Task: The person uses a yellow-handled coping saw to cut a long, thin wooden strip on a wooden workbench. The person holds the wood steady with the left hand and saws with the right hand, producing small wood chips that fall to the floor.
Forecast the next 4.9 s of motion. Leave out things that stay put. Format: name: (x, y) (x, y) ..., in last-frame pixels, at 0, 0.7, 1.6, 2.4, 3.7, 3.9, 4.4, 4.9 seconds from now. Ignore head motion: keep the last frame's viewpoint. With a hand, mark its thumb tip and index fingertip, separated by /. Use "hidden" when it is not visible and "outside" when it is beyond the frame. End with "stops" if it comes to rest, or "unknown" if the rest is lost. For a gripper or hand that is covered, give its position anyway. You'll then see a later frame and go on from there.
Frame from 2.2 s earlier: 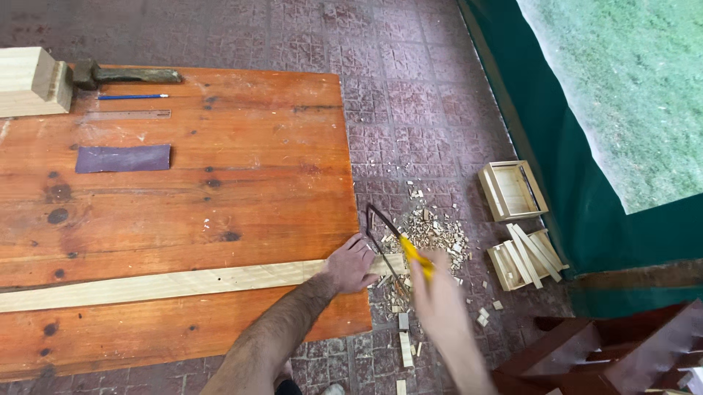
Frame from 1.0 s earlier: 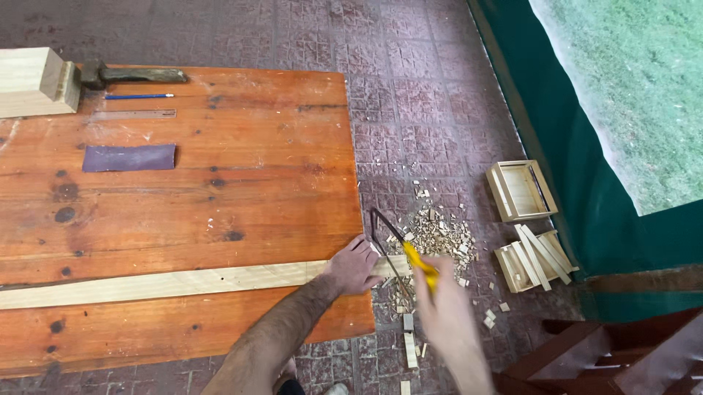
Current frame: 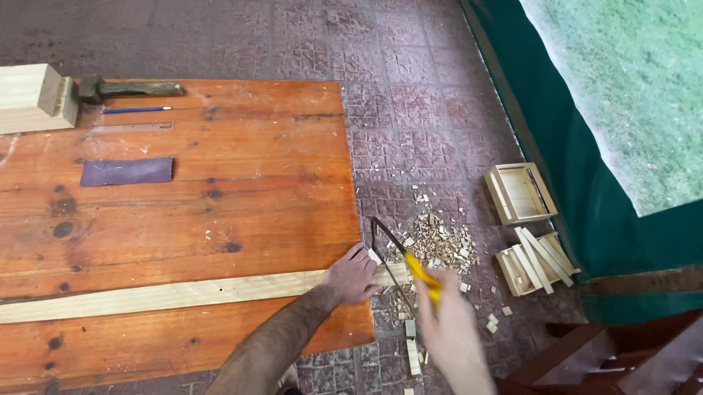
yellow-handled coping saw: (408, 258) (389, 242) (394, 246) (412, 271) (390, 236) (407, 263) (405, 260) (404, 257)
right hand: (418, 285)/(421, 278) (394, 267)/(398, 258) (404, 282)/(408, 272) (423, 304)/(424, 292) (392, 266)/(397, 257) (416, 295)/(420, 283) (410, 283)/(415, 271) (405, 280)/(412, 268)

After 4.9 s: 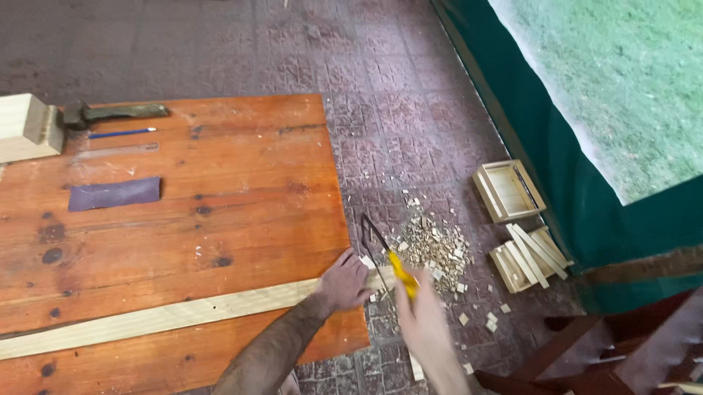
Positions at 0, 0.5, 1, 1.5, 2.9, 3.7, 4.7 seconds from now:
yellow-handled coping saw: (391, 256) (390, 257) (386, 250) (384, 251) (379, 239) (396, 259) (400, 280)
right hand: (393, 277)/(400, 267) (399, 288)/(401, 278) (393, 279)/(397, 265) (388, 285)/(391, 271) (385, 267)/(388, 254) (404, 285)/(404, 270) (407, 315)/(411, 302)

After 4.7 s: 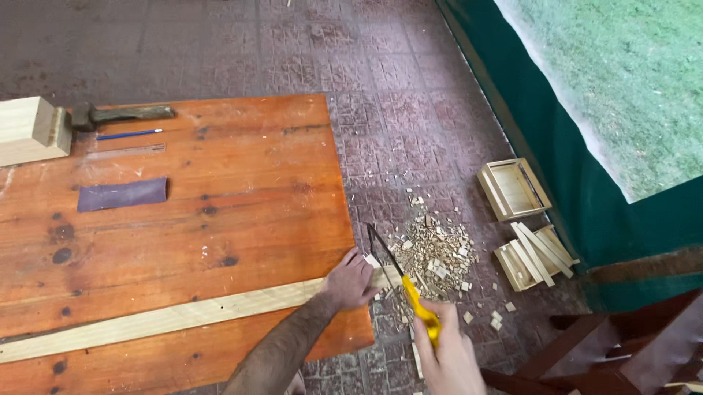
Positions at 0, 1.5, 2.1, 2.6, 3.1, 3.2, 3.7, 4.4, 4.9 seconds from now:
yellow-handled coping saw: (404, 281) (416, 286) (416, 299) (406, 319) (407, 324) (402, 300) (398, 297) (396, 265) (401, 274)
right hand: (412, 316)/(415, 303) (429, 323)/(429, 308) (433, 356)/(433, 338) (420, 377)/(410, 392) (420, 365)/(409, 373) (422, 357)/(409, 376) (421, 357)/(419, 358) (407, 318)/(400, 348) (416, 336)/(408, 362)

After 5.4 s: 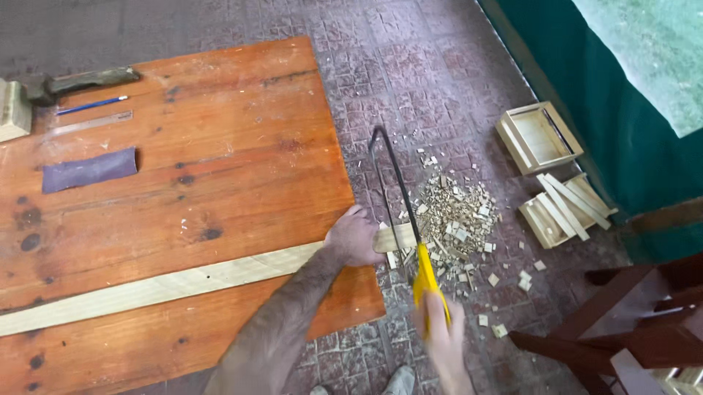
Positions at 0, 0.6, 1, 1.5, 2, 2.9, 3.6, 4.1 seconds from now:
yellow-handled coping saw: (413, 233) (421, 258) (436, 261) (432, 293) (418, 302) (430, 285) (432, 272) (423, 234)
left hand: (386, 263)/(372, 244) (386, 260)/(371, 244) (386, 255)/(372, 240) (381, 278)/(372, 243) (301, 317)/(301, 296) (292, 302)/(299, 289) (386, 265)/(379, 232) (394, 262)/(373, 243)
right hand: (425, 305)/(417, 334) (432, 324)/(421, 342) (473, 323)/(468, 365) (451, 367)/outside (445, 374)/outside (457, 350)/(453, 388) (467, 332)/(465, 376) (448, 290)/(446, 293)

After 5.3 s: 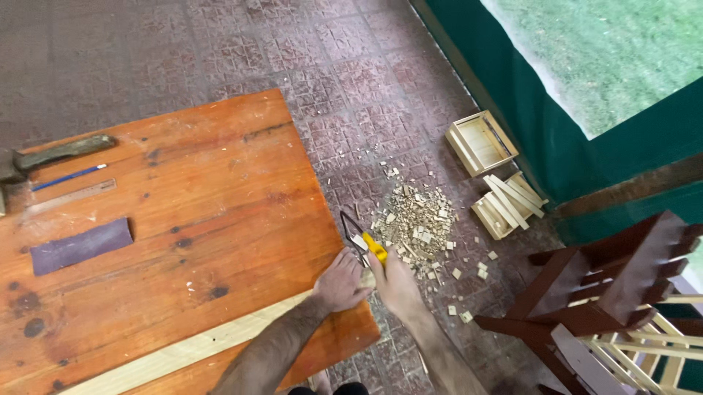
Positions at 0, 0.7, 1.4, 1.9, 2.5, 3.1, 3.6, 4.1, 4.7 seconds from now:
yellow-handled coping saw: (366, 238) (385, 257) (367, 246) (368, 243) (370, 247) (379, 262) (383, 268) (384, 266) (371, 248)
right hand: (377, 262)/(378, 263) (403, 294)/(402, 277) (385, 273)/(390, 267) (377, 268)/(380, 259) (379, 275)/(381, 263) (393, 290)/(395, 277) (399, 304)/(402, 290) (398, 300)/(399, 289) (381, 275)/(383, 270)

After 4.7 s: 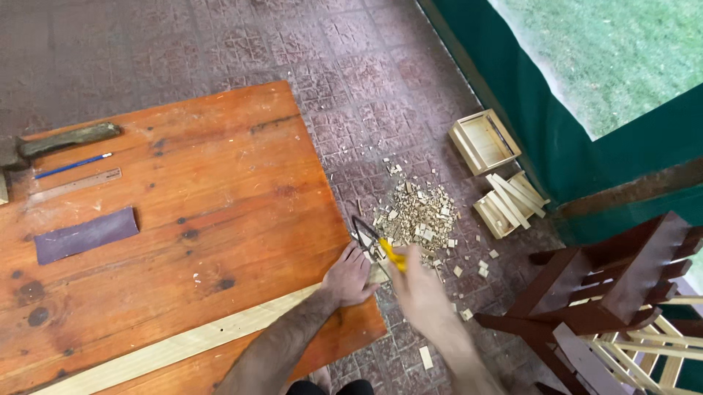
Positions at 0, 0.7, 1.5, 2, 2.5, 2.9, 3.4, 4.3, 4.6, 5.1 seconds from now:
yellow-handled coping saw: (381, 241) (379, 237) (387, 244) (380, 244) (391, 249) (396, 263) (386, 255) (388, 249) (384, 246) (390, 245)
left hand: (380, 288)/(363, 270) (381, 288)/(363, 269) (381, 287)/(363, 270) (383, 286)/(363, 270) (382, 288)/(365, 270) (383, 285)/(364, 271) (381, 284)/(368, 258) (385, 286)/(374, 260) (383, 288)/(368, 268) (383, 289)/(367, 269)
right hand: (391, 269)/(393, 264) (393, 262)/(393, 252) (402, 278)/(401, 271) (391, 273)/(391, 269) (408, 280)/(407, 276) (404, 291)/(406, 284) (388, 280)/(390, 275) (394, 267)/(396, 260) (394, 274)/(396, 265) (399, 270)/(400, 265)

